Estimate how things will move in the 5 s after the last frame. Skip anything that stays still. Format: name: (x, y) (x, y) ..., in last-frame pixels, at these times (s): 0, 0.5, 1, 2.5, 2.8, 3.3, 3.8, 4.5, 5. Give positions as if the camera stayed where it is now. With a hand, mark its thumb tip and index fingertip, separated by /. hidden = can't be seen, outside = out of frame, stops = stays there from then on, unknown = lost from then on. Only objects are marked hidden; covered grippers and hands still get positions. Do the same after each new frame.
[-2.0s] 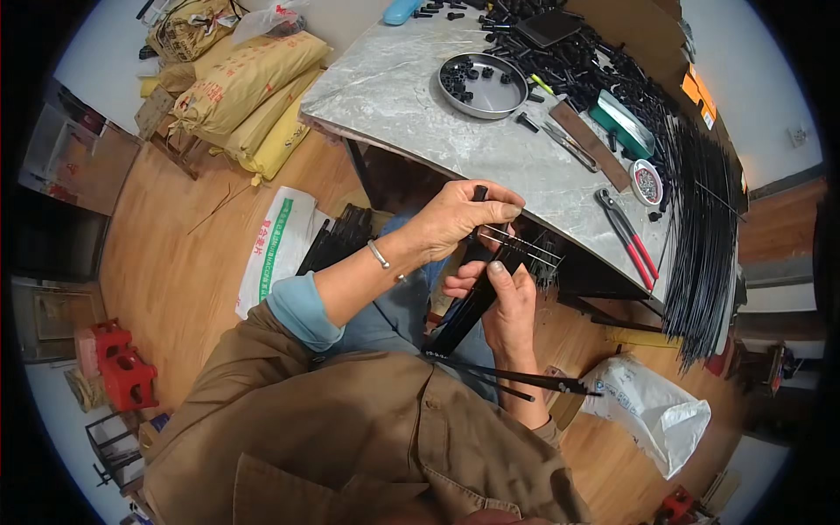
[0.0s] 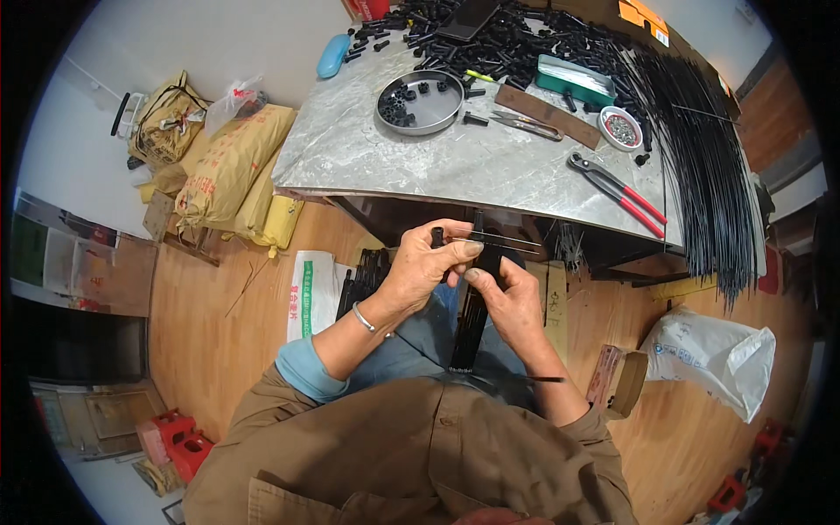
black plastic end cap: (437, 241) (439, 248) (443, 254) (488, 191) (489, 186) (491, 192) stops
left hand: (475, 247)/(471, 232) (474, 247)/(480, 235) (471, 249)/(480, 240) (492, 205)/(506, 196) (493, 198)/(507, 194) (507, 212)/(515, 204) (497, 201)/(510, 189) (502, 207)/(510, 192) (503, 208)/(512, 197)
right hand: (477, 268)/(474, 262) (476, 268)/(463, 275) (475, 273)/(459, 279) (481, 257)/(480, 252) (483, 255)/(481, 251) (480, 254)/(483, 252) (483, 254)/(483, 250) stops

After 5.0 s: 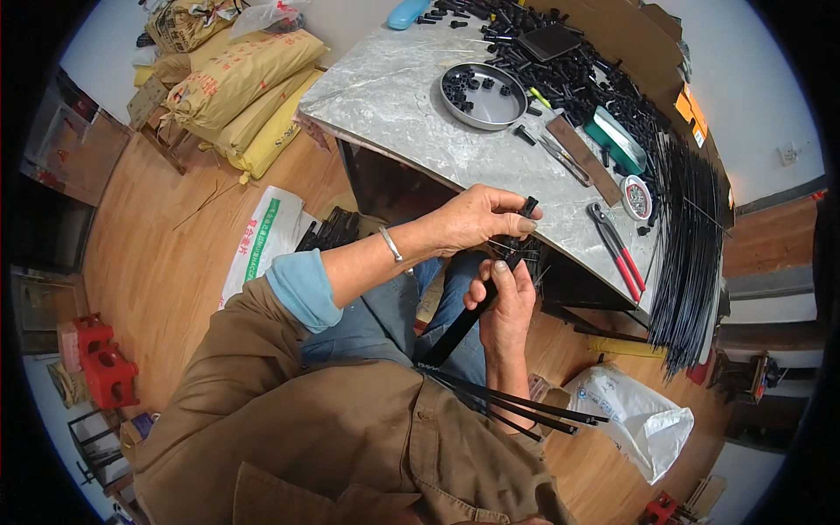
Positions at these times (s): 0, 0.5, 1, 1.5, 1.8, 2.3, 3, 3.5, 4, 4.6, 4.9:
black umbrella rib and shaft assembly: (474, 311) (475, 310) (474, 310) (474, 305) (477, 304) (479, 310) (491, 304) (490, 271) (488, 281) stops
black plastic end cap: (528, 209) (521, 207) (522, 207) (519, 208) (520, 212) (530, 224) (543, 224) (550, 203) (546, 205) (540, 202) (536, 200)
left hand: (534, 227)/(538, 220) (530, 216)/(522, 229) (528, 215)/(526, 226) (508, 249)/(507, 239) (504, 264)/(510, 244) (504, 276)/(517, 257) (508, 267)/(524, 232) (524, 237)/(517, 217) (524, 247)/(518, 232) (516, 246)/(514, 229) (514, 247)/(514, 228)
right hand: (501, 261)/(496, 257) (500, 261)/(495, 254) (502, 262)/(495, 251) (496, 261)/(489, 253) (489, 273)/(484, 270) (498, 289)/(478, 274) (511, 273)/(502, 258) (510, 244)/(516, 230) (505, 256)/(509, 258) (502, 256)/(501, 269) (499, 257)/(496, 262)

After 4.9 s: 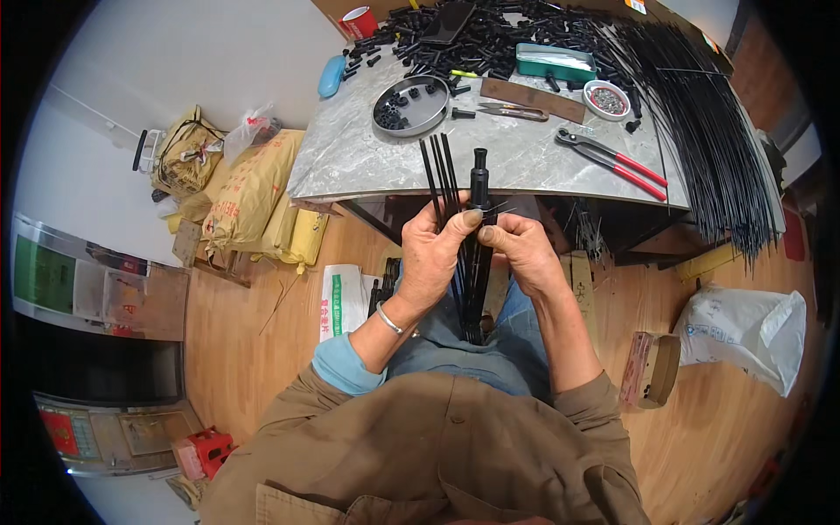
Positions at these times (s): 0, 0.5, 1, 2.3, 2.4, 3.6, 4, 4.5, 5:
black plastic end cap: (479, 163) (471, 164) (482, 169) (476, 178) (475, 180) (474, 163) (473, 163) (480, 170) (471, 169)
left hand: (474, 214)/(472, 197) (467, 215)/(466, 199) (471, 221)/(472, 204) (469, 226)/(475, 210) (466, 225)/(476, 211) (454, 193)/(485, 206) (453, 195)/(486, 208) (462, 202)/(492, 205) (463, 205)/(488, 222)
right hand: (480, 231)/(484, 237) (469, 232)/(476, 242) (478, 230)/(488, 244) (471, 238)/(481, 250) (469, 242)/(483, 253) (475, 221)/(486, 198) (489, 220)/(481, 228) (502, 217)/(494, 231) (614, 169)/(627, 166)

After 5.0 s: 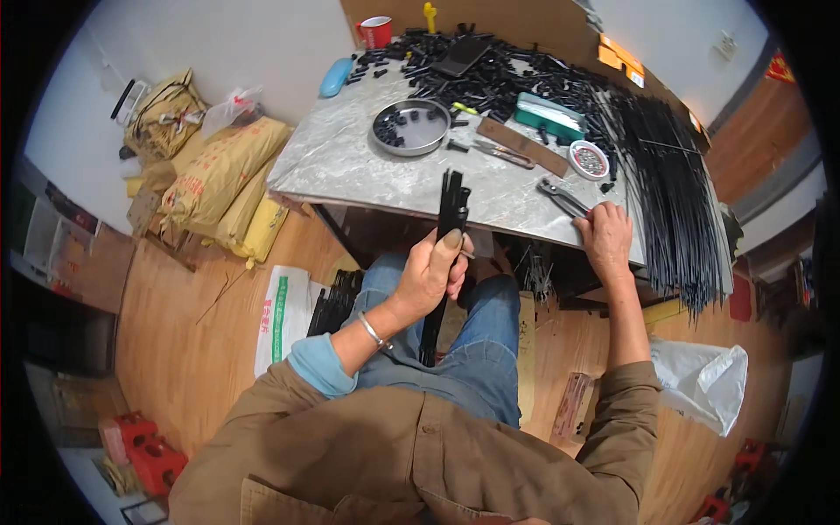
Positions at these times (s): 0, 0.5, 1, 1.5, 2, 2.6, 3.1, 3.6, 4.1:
red-handled pincers: (572, 206) (512, 268) (489, 300) (493, 324) (490, 321) (482, 317) (503, 310) (521, 278) (516, 262)
left hand: (454, 231)/(468, 250) (444, 221)/(458, 244) (447, 227)/(462, 247) (449, 238)/(471, 263) (443, 237)/(460, 264) (440, 237)/(463, 268) (444, 235)/(467, 271) (448, 234)/(467, 260) (460, 234)/(463, 263)
right hand: (582, 220)/(594, 219) (527, 292)/(542, 277) (509, 324)/(512, 315) (510, 351)/(505, 355) (506, 355)/(502, 352) (488, 335)/(486, 359) (505, 334)/(519, 351) (551, 306)/(564, 286) (565, 284)/(561, 263)

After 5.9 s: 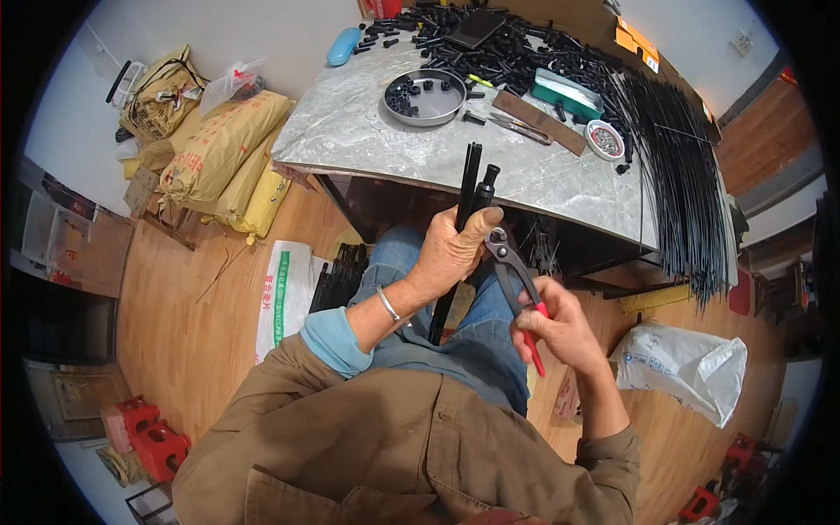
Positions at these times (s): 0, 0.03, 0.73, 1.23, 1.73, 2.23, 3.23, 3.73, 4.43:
black plastic end cap: (488, 179) (490, 179) (488, 185) (500, 196) (483, 187) (480, 188) (504, 193) (496, 183) (497, 176)
red-handled pincers: (518, 291) (518, 292) (516, 279) (539, 281) (527, 274) (516, 279) (519, 306) (511, 296) (598, 130)
left hand: (497, 212)/(492, 236) (496, 212)/(492, 238) (473, 205)/(485, 237) (486, 220)/(495, 241) (472, 215)/(486, 237) (469, 211)/(482, 235) (481, 208)/(498, 252) (478, 195)/(494, 240) (486, 187)/(498, 225)
right hand: (522, 323)/(530, 303) (520, 332)/(523, 312) (521, 322)/(528, 312) (549, 318)/(547, 301) (543, 320)/(541, 301) (523, 326)/(520, 304) (515, 331)/(495, 322) (504, 314)/(509, 331) (605, 143)/(611, 142)

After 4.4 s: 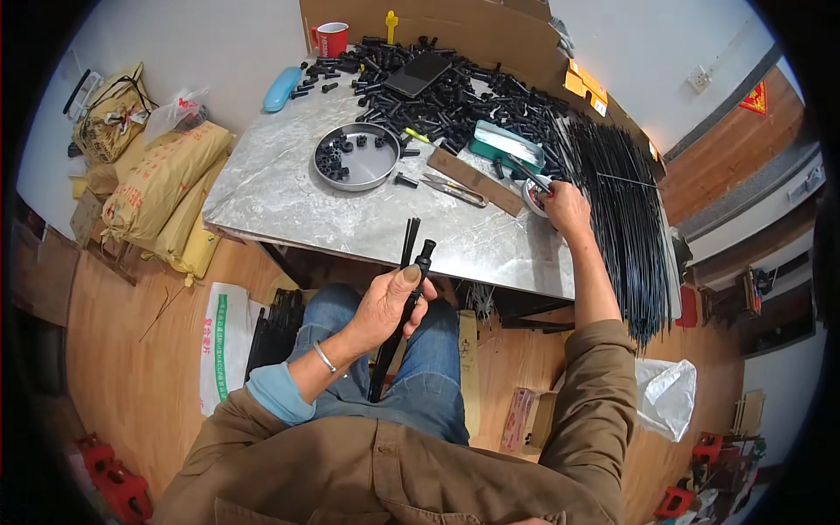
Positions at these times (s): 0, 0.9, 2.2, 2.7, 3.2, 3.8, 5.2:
black umbrella rib and shaft assembly: (398, 312) (388, 320) (385, 322) (376, 320) (371, 324) (376, 324) (373, 318)
black plastic end cap: (427, 251) (414, 255) (413, 256) (391, 253) (386, 254) (395, 256) (394, 255)
red-handled pincers: (537, 182) (564, 182) (557, 180) (444, 288) (437, 293) (444, 296) (450, 319)
left hand: (414, 267)/(428, 298) (402, 275)/(422, 301) (400, 276)/(419, 301) (379, 279)/(402, 286) (375, 282)/(398, 289) (383, 284)/(400, 289) (372, 276)/(408, 301)
right hand: (544, 196)/(550, 193) (546, 206)/(550, 223) (542, 187)/(541, 197) (416, 291)/(405, 301) (406, 295)/(401, 303) (411, 297)/(405, 299) (429, 341)/(420, 318)

